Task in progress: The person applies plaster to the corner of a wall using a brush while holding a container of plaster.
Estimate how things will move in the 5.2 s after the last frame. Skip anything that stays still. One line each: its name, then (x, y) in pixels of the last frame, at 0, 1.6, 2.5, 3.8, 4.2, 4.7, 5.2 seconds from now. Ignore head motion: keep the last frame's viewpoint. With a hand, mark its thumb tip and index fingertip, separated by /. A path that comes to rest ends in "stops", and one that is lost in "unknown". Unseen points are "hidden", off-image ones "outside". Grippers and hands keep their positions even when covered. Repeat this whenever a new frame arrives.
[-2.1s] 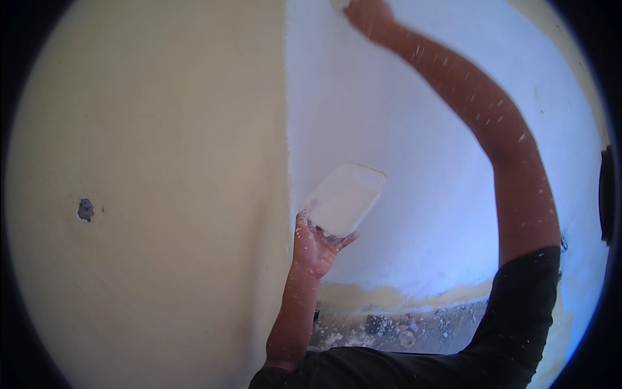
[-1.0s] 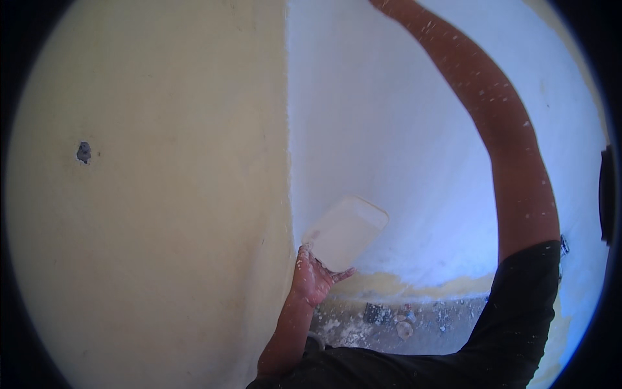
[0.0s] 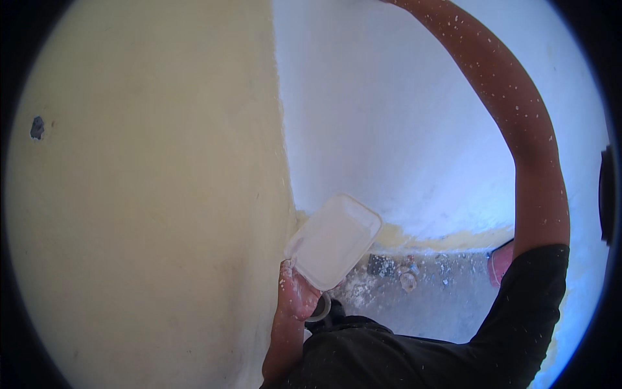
white rectangular plastic container: (333, 241) (326, 257) (329, 253) (307, 263) (304, 273) (311, 272) (337, 258)
wide flat brush: hidden (357, 61) hidden (334, 137) (336, 212) (359, 252) (379, 250)
left hand: (291, 256)/(312, 240) (282, 272)/(300, 252) (283, 270)/(301, 251) (272, 285)/(282, 264) (278, 292)/(279, 278) (282, 292)/(290, 277) (312, 274)/(322, 261)
right hand: outside (355, 88)/(346, 86) (350, 91)/(344, 95) (334, 161)/(329, 161) (335, 224)/(333, 225) (361, 263)/(359, 269) (406, 271)/(409, 256)

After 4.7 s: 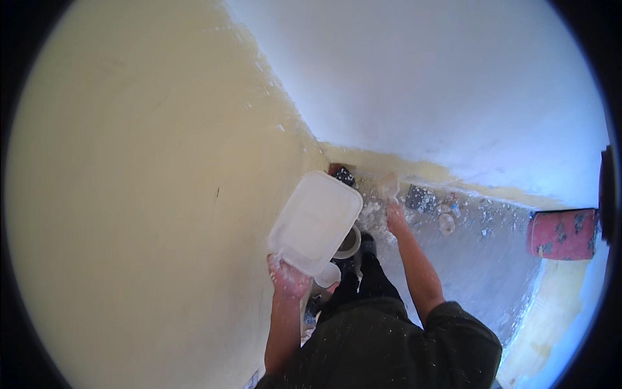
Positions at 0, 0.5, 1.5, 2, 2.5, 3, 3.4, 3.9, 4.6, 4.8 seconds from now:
white rectangular plastic container: (315, 223) (350, 206) (358, 214) (356, 219) (311, 80) (265, 12) (278, 10) (273, 11) (285, 33) (284, 42)
wide flat brush: (389, 187) (398, 213) (358, 225) (354, 229) outside hidden hidden hidden hidden hidden
left hand: (276, 248)/(291, 227) (317, 224)/(333, 206) (325, 225)/(345, 209) (315, 230)/(341, 211) (259, 119)/(296, 89) (182, 55)/(244, 14) (193, 52)/(257, 22) (180, 62)/(250, 25) (207, 76)/(258, 45) (212, 83)/(262, 52)
right hand: (389, 201)/(387, 207) (427, 249)/(435, 231) (383, 246)/(393, 236) (387, 254)/(400, 238) (370, 68)/(369, 0) unknown

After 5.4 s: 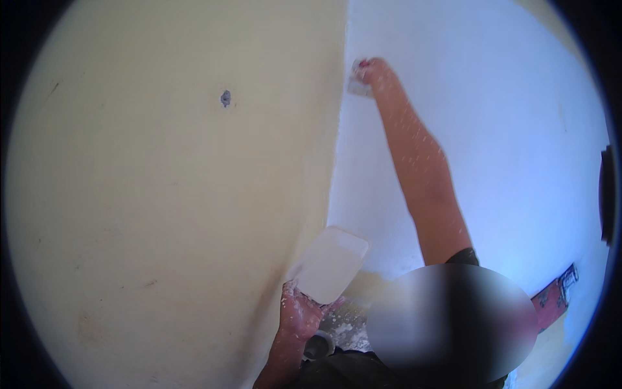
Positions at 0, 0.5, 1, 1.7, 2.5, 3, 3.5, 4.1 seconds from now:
white rectangular plastic container: (328, 265) (337, 267) (314, 289) (312, 286) (310, 289) (310, 296) (310, 302) (329, 300)
wide flat brush: (360, 85) (377, 45) (339, 197) (368, 105) (342, 116) (344, 173) (353, 278) (330, 309)
left hand: (293, 276)/(313, 264) (298, 280)/(319, 265) (279, 299)/(298, 287) (271, 303)/(283, 287) (274, 304)/(288, 286) (276, 311)/(288, 296) (280, 316)/(293, 306) (305, 305)/(318, 299)
right hand: (360, 66)/(358, 69) (362, 61)/(356, 65) (333, 193)/(331, 193) (365, 121)/(362, 122) (342, 124)/(346, 123) (340, 188)/(339, 195) (353, 300)/(354, 299) (353, 317)/(353, 313)

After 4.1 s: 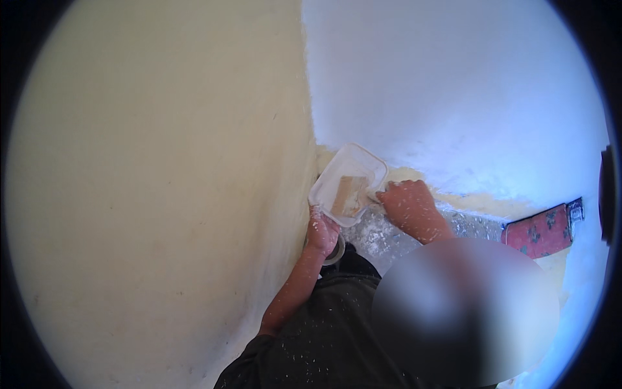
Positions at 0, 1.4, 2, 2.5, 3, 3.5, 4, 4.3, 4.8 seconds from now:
white rectangular plastic container: (347, 185) (313, 170) (309, 178) (308, 248) (314, 245) (310, 253) (312, 280) (316, 275) (320, 258)
wide flat brush: (353, 196) (338, 120) (332, 80) (332, 157) (304, 4) outside (325, 136) (327, 163) (304, 78)
left hand: (315, 197)/(331, 185) (285, 190)/(302, 169) (283, 202)/(296, 183) (280, 271)/(292, 252) (283, 269)/(297, 250) (281, 283)/(295, 259) (276, 317)/(294, 290) (281, 310)/(297, 285) (282, 289)/(290, 259)
right hand: (388, 206)/(387, 200) (353, 160)/(348, 160) (334, 113)/(332, 109) (329, 165)/(326, 165) outside outside (323, 157)/(323, 155) (323, 177)/(321, 178) (301, 82)/(298, 78)

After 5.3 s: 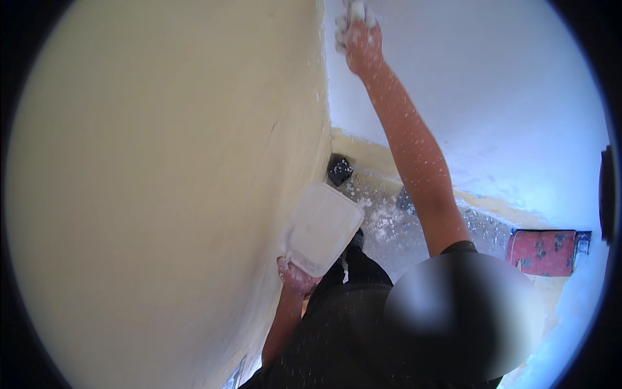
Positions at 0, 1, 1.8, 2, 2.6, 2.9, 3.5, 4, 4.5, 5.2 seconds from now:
white rectangular plastic container: (322, 229) (332, 225) (328, 238) (333, 248) (336, 238) (334, 248) (337, 249) (341, 248) (349, 226) (430, 237)
wide flat brush: (357, 6) (357, 87) (380, 101) (368, 135) (373, 115) (383, 109) (378, 159) (389, 128) (407, 205) (437, 253)
left hand: (281, 254)/(299, 230) (291, 250)/(305, 222) (293, 258)/(305, 237) (295, 265)/(304, 245) (297, 253)/(309, 231) (284, 259)/(306, 242) (302, 254)/(311, 241) (304, 252)/(315, 238) (317, 233)/(330, 221) (402, 238)/(415, 230)
right hand: (352, 10)/(342, 9) (350, 87)/(351, 88) (378, 122)/(374, 116) (365, 151)/(362, 149) (370, 125)/(367, 126) (382, 136)/(376, 132) (373, 169)/(370, 170) (385, 151)/(380, 149) (399, 229)/(404, 221) (451, 278)/(449, 275)

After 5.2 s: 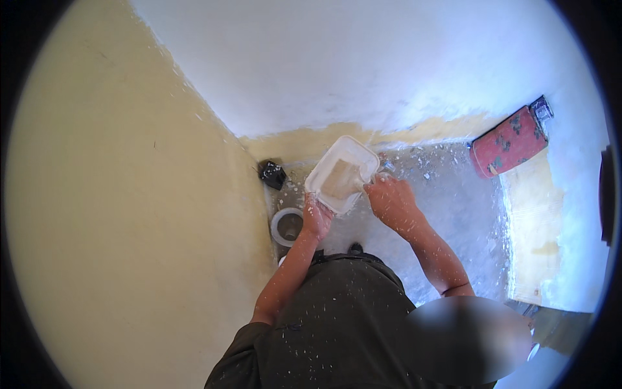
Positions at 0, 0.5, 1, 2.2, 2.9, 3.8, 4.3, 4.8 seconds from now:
white rectangular plastic container: (341, 174) (364, 183) (331, 169) (283, 202) (274, 212) (273, 225) (282, 213) (279, 220)
wide flat brush: (345, 180) (389, 195) (353, 157) (284, 82) (279, 119) (304, 149) (299, 92) (312, 140)
left hand: (312, 187)/(325, 176) (340, 198)/(344, 187) (311, 183)/(316, 173) (262, 217)/(270, 208) (257, 227)/(264, 217) (257, 237)/(264, 227) (260, 225)/(269, 217) (258, 232)/(266, 223)
right hand: (375, 195)/(373, 194) (414, 207)/(410, 206) (378, 176)/(375, 169) (290, 99)/(289, 98) (281, 123)/(280, 123) (306, 156)/(306, 157) (302, 111)/(298, 114) (313, 148)/(311, 152)

